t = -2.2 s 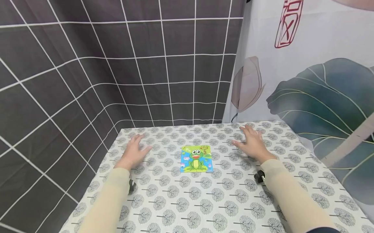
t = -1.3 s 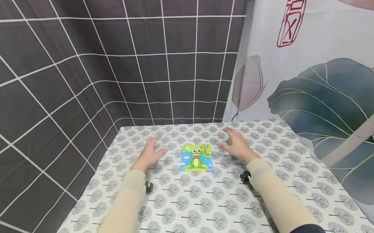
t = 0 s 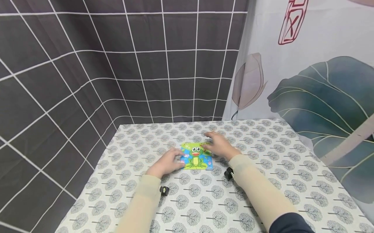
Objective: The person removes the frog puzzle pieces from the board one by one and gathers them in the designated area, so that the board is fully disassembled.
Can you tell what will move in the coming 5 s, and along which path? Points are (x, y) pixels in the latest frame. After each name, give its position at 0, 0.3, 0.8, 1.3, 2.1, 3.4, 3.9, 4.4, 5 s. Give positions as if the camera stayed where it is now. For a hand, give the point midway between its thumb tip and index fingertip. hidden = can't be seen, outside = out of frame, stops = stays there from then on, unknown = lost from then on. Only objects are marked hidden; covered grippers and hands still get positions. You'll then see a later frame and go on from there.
green and blue corner puzzle piece: (186, 148) (186, 148) (186, 148) (186, 148) (186, 148) (186, 147) (186, 147) (193, 146) (203, 144)
right hand: (205, 140) (203, 142) (198, 147) (193, 149) (192, 149) (192, 146) (193, 146) (199, 145) (209, 142)

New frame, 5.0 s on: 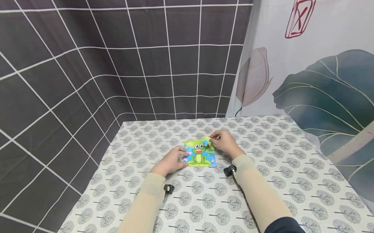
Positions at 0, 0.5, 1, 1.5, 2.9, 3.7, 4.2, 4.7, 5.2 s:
green and blue corner puzzle piece: (206, 141) (213, 141) (217, 145) (220, 145) (221, 145) (220, 146) (220, 146) (220, 146) hidden
right hand: (213, 140) (220, 139) (224, 141) (228, 142) (225, 145) (222, 139) (219, 137) (213, 138) (206, 143)

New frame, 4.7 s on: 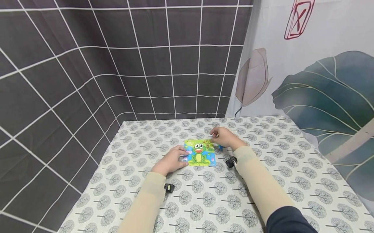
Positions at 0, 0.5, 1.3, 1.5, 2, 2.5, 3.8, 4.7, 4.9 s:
right hand: (213, 138) (206, 142) (202, 146) (202, 146) (202, 147) (202, 147) (204, 143) (208, 143) (211, 143)

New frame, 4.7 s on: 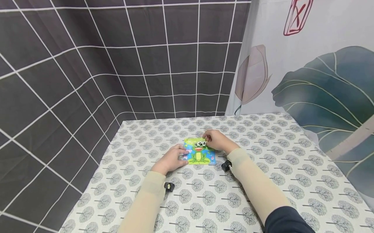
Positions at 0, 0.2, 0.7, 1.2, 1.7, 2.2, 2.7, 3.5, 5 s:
frog eyes puzzle piece: (201, 142) (204, 142) (207, 142) (215, 139) (222, 138) (228, 139) (231, 140) (233, 142) (233, 142)
right hand: (207, 141) (211, 142) (214, 142) (221, 139) (229, 138) (235, 139) (238, 141) (241, 143) (241, 143)

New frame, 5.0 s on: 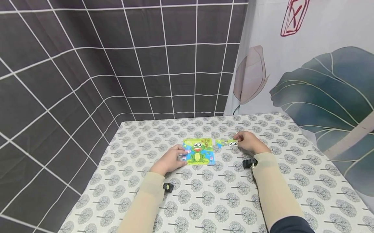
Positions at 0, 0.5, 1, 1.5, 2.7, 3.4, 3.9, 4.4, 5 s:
right hand: (240, 143) (240, 142) (227, 138) (215, 143) (210, 145) (209, 144) (210, 144) (211, 144) (216, 143)

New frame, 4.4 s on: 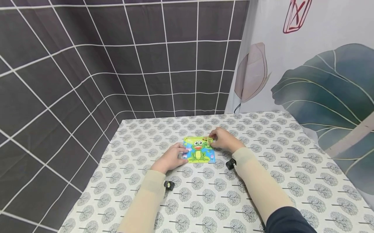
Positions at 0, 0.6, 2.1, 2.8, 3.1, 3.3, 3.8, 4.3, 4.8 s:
green corner puzzle piece with brown markings: (208, 140) (212, 140) (246, 139) stops
right hand: (212, 142) (217, 141) (251, 140) (251, 142) (251, 142) (251, 142) (251, 139) (230, 135) (209, 143)

